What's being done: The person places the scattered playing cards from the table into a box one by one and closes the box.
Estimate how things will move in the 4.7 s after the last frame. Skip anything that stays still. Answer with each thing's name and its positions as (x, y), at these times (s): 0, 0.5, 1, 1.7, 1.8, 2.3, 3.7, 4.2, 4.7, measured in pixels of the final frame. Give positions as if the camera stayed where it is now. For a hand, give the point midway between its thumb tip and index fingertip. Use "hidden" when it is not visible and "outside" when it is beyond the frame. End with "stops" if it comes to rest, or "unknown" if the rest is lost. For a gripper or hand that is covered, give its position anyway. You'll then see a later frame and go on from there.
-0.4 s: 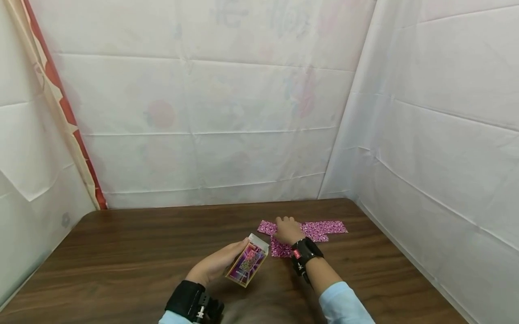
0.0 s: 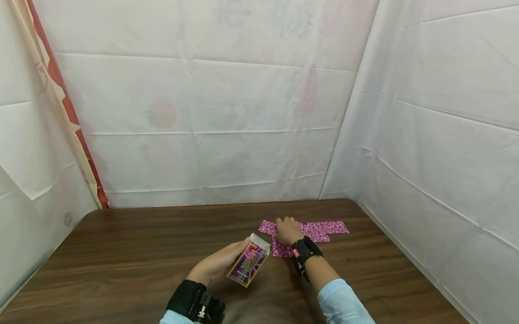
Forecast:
pink patterned playing card: (272, 229) (272, 231) (274, 229) (275, 221) (276, 221) (276, 218) (273, 235) (270, 236) hidden
right hand: (269, 232) (270, 233) (272, 232) (276, 219) (277, 218) (278, 213) (273, 223) (269, 223) unknown

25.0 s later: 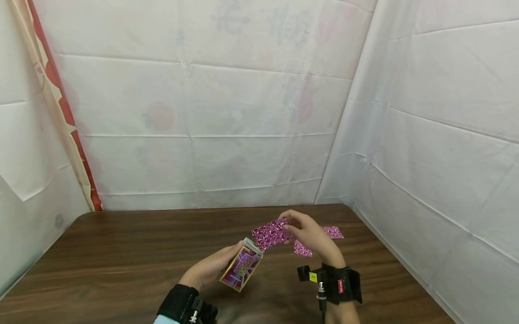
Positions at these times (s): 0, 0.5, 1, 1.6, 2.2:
pink patterned playing card: (272, 234) (267, 237) (265, 240) (261, 243) hidden
right hand: (274, 226) (269, 229) (267, 230) (260, 233) unknown

